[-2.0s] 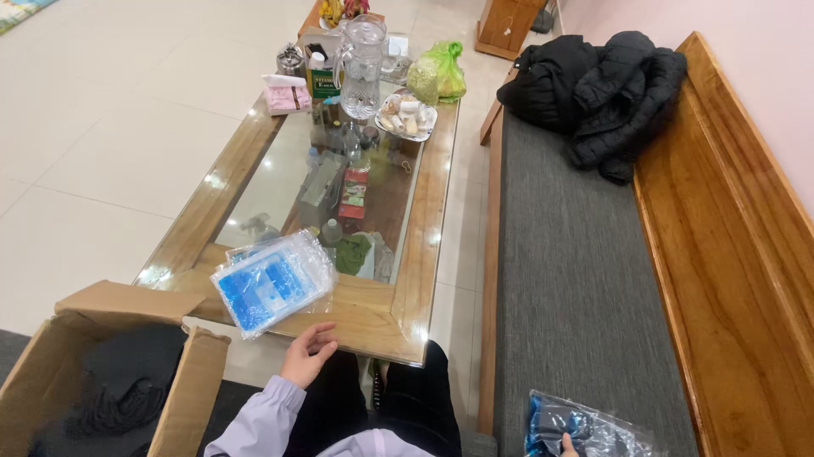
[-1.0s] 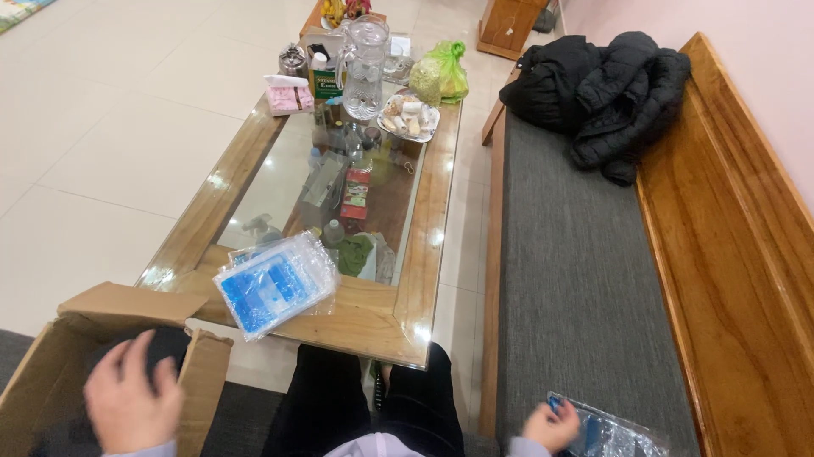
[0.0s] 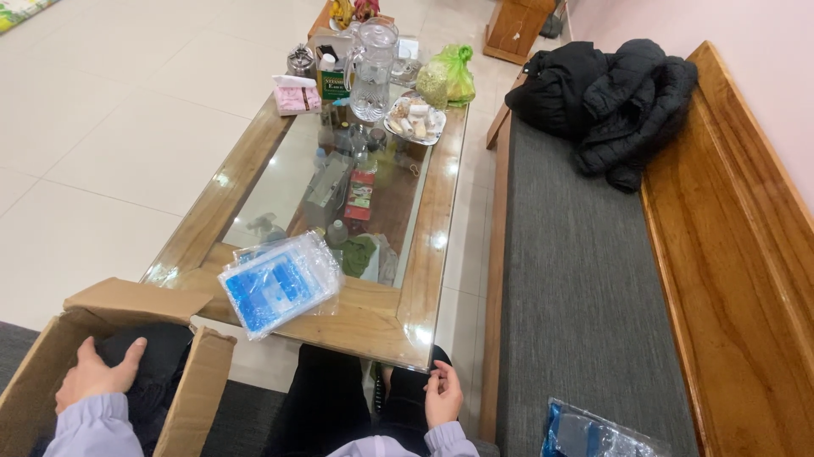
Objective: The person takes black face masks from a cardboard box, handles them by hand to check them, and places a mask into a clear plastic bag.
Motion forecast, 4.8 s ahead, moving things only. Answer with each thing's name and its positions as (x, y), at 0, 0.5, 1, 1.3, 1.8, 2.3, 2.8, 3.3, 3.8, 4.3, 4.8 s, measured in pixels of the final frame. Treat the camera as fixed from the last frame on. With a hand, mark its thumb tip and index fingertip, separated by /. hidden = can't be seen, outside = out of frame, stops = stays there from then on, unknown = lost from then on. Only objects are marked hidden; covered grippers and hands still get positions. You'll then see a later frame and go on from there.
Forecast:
stack of black face masks: (142, 353) (131, 347) (109, 329) (245, 303) (399, 330) (399, 325) (401, 328) (411, 312) (379, 328) (374, 327) (367, 334)
left hand: (142, 340)/(88, 339) (142, 345)/(78, 333) (113, 338)/(72, 330) (237, 329)/(225, 292) (397, 338)/(409, 321) (386, 341)/(403, 308) (377, 345)/(403, 308) (394, 346)/(384, 333) (385, 340)/(385, 333) (386, 339)/(381, 332) (381, 348)/(377, 333)
right hand: (436, 372)/(434, 361) (435, 371)/(430, 364) (436, 372)/(433, 364) (425, 362)/(429, 348) (411, 344)/(407, 319) (408, 340)/(414, 311) (408, 345)/(407, 319) (418, 325)/(429, 311) (395, 339)/(416, 313) (398, 341)/(399, 331) (416, 320)/(420, 320)

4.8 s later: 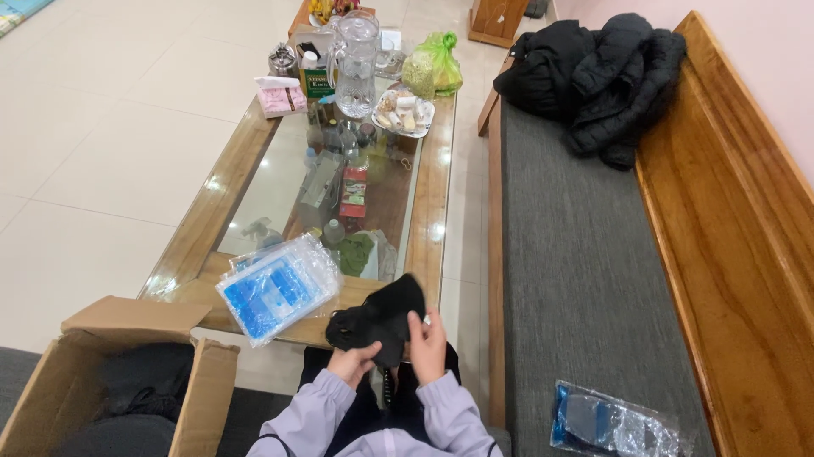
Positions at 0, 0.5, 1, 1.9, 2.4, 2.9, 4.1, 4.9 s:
stack of black face masks: (362, 333) (336, 329) (346, 332) (357, 330) (357, 328) (336, 330) (362, 328) (351, 336)
black face mask: (397, 305) (416, 304) (413, 306) (419, 302) (419, 302) (419, 302) hidden hidden
black face mask: hidden hidden hidden hidden (379, 319) (391, 313) (415, 304) (415, 304)
left hand: (380, 344)/(375, 329) (352, 344)/(338, 338) (365, 342)/(342, 331) (375, 346)/(367, 332) (375, 346)/(367, 331) (359, 343)/(346, 332) (376, 349)/(371, 332) (372, 348)/(364, 334)
right hand: (412, 314)/(416, 314) (427, 315)/(438, 313) (423, 320)/(444, 304) (387, 342)/(390, 319) (386, 340)/(390, 333) (408, 320)/(410, 322) (382, 337)/(394, 304) (382, 345)/(380, 332)

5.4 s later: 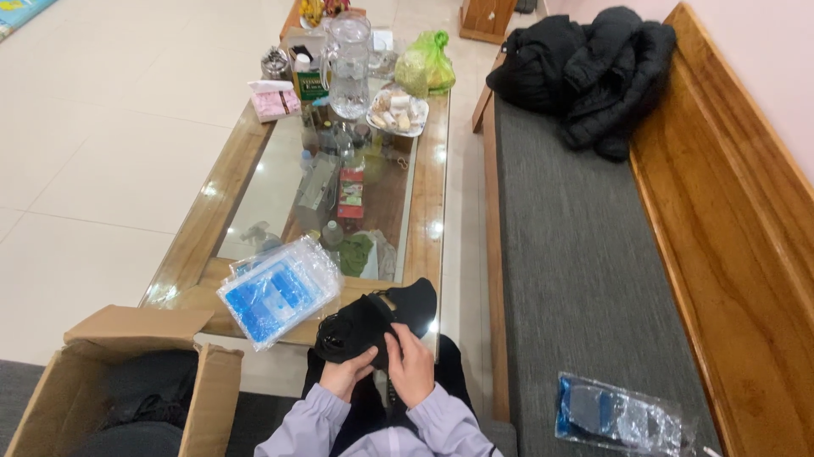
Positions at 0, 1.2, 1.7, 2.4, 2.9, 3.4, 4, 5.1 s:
stack of black face masks: (351, 334) (339, 334) (351, 334) (351, 335) (339, 337) (323, 335) (333, 336) (350, 335)
black face mask: (375, 317) (409, 303) (414, 302) (414, 302) (414, 302) hidden hidden hidden
black face mask: hidden hidden hidden hidden (368, 318) (409, 300) (413, 308) (417, 306)
left hand: (375, 348)/(367, 332) (355, 349)/(349, 342) (365, 351)/(357, 334) (370, 347)/(358, 332) (366, 345)/(358, 333) (346, 341)/(331, 343) (353, 346)/(339, 344) (368, 352)/(357, 336)
right hand: (389, 335)/(389, 326) (421, 316)/(435, 300) (412, 315)/(415, 303) (383, 338)/(387, 311) (380, 342)/(378, 335) (422, 317)/(421, 316) (425, 323)/(439, 310) (382, 343)/(388, 313)

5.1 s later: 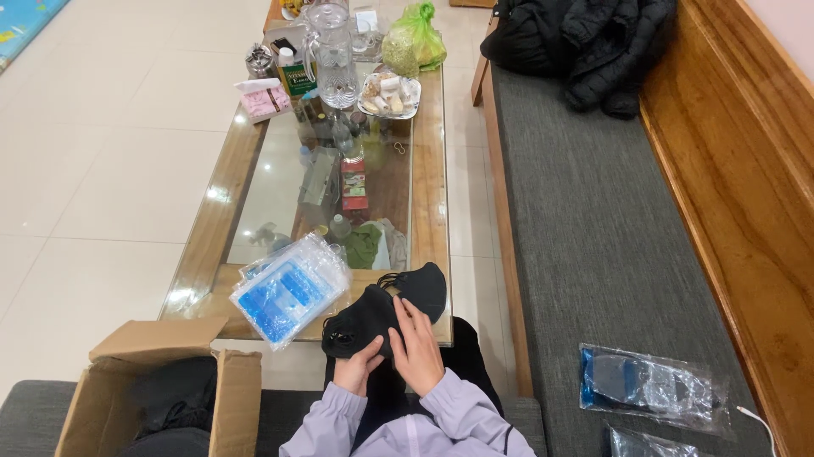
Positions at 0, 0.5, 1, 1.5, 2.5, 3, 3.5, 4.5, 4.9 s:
stack of black face masks: (361, 324) (355, 329) (337, 326) (349, 328) (359, 325) (358, 327) (337, 323) (361, 323) (361, 324)
black face mask: hidden (381, 310) (419, 284) (424, 291) (425, 289) (425, 289) hidden hidden hidden
black face mask: hidden hidden hidden hidden hidden (381, 309) (419, 281) (423, 287) (423, 287)
left hand: (382, 339)/(370, 324) (385, 340)/(374, 325) (359, 330)/(343, 327) (368, 339)/(352, 334) (382, 340)/(370, 326) (384, 341)/(372, 324) (360, 330)/(343, 327) (381, 336)/(369, 322) (384, 339)/(371, 325)
right hand: (393, 329)/(395, 299) (395, 327)/(395, 316) (430, 298)/(433, 295) (437, 302)/(450, 290) (392, 329)/(397, 297) (395, 328)/(394, 320) (432, 293)/(434, 291) (404, 310)/(402, 294) (391, 329)/(394, 301)

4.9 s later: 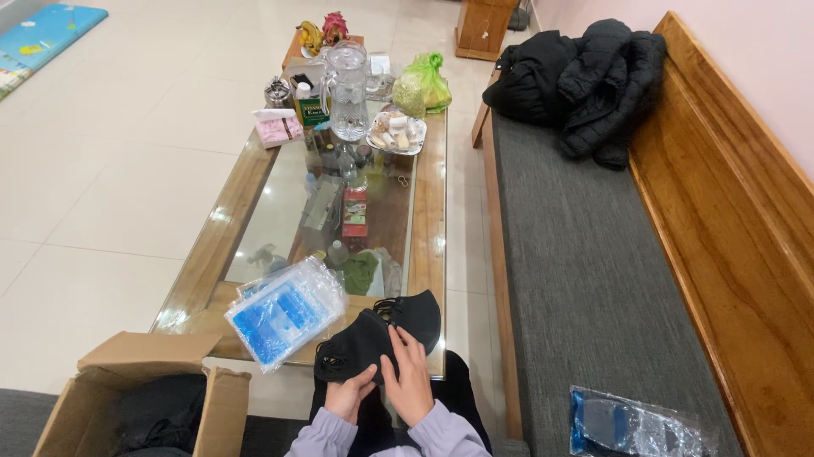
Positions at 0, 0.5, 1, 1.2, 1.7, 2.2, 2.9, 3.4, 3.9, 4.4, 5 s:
stack of black face masks: (355, 349) (351, 352) (339, 348) (336, 346) (342, 347) (346, 348) (361, 350) (366, 350) (367, 362) (349, 354) (333, 351)
black face mask: hidden (375, 335) (403, 309) (413, 316) (417, 314) (418, 316) (423, 311) (423, 311) (423, 311) (423, 311) hidden
black face mask: hidden hidden hidden hidden hidden hidden hidden hidden hidden (379, 334) (404, 313)
left hand: (376, 366)/(364, 351) (377, 367)/(367, 353) (359, 362)/(345, 353) (356, 361)/(347, 354) (361, 363)/(354, 356) (364, 364)/(356, 357) (381, 366)/(374, 354) (383, 367)/(372, 353) (389, 377)/(381, 362) (373, 363)/(364, 352) (358, 358)/(339, 362)
right hand: (385, 355)/(389, 327) (386, 356)/(386, 347) (419, 322)/(424, 320) (427, 325)/(431, 326) (429, 325)/(438, 322) (429, 326)/(439, 317) (396, 337)/(402, 317) (389, 345)/(397, 313) (390, 342)/(388, 335) (382, 358)/(381, 347) (410, 335)/(412, 333)

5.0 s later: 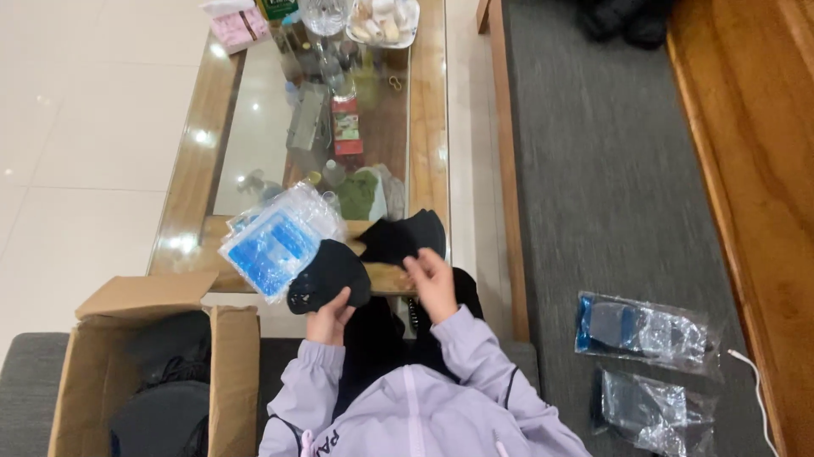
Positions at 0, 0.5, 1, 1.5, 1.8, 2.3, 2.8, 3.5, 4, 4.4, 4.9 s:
stack of black face masks: (328, 279) (326, 282) (333, 281) (347, 282) (358, 280) (370, 282) (370, 293) (352, 279) (328, 280) (338, 281) (346, 281)
black face mask: (394, 241) (416, 237) (412, 237) (412, 237) (412, 237) (412, 237) (412, 237) (412, 237) hidden hidden hidden
black face mask: hidden hidden hidden hidden hidden hidden hidden (371, 263) (417, 235) stops
left hand: (354, 286)/(337, 289) (350, 290)/(332, 292) (353, 294)/(340, 284) (366, 295)/(350, 285) (376, 294)/(364, 283) (384, 299)/(373, 286) (391, 306)/(385, 293) (376, 293)/(367, 283) (352, 286)/(335, 285) (361, 289)/(343, 286) (364, 293)/(354, 282)
right hand: (407, 259)/(408, 256) (427, 258)/(433, 252) (412, 261)/(420, 234) (408, 264)/(413, 240) (396, 261)/(401, 234) (388, 274)/(392, 242) (390, 272)/(389, 265) (388, 274)/(389, 272) (427, 248)/(427, 247) (431, 250)/(442, 242) (428, 250)/(435, 235)

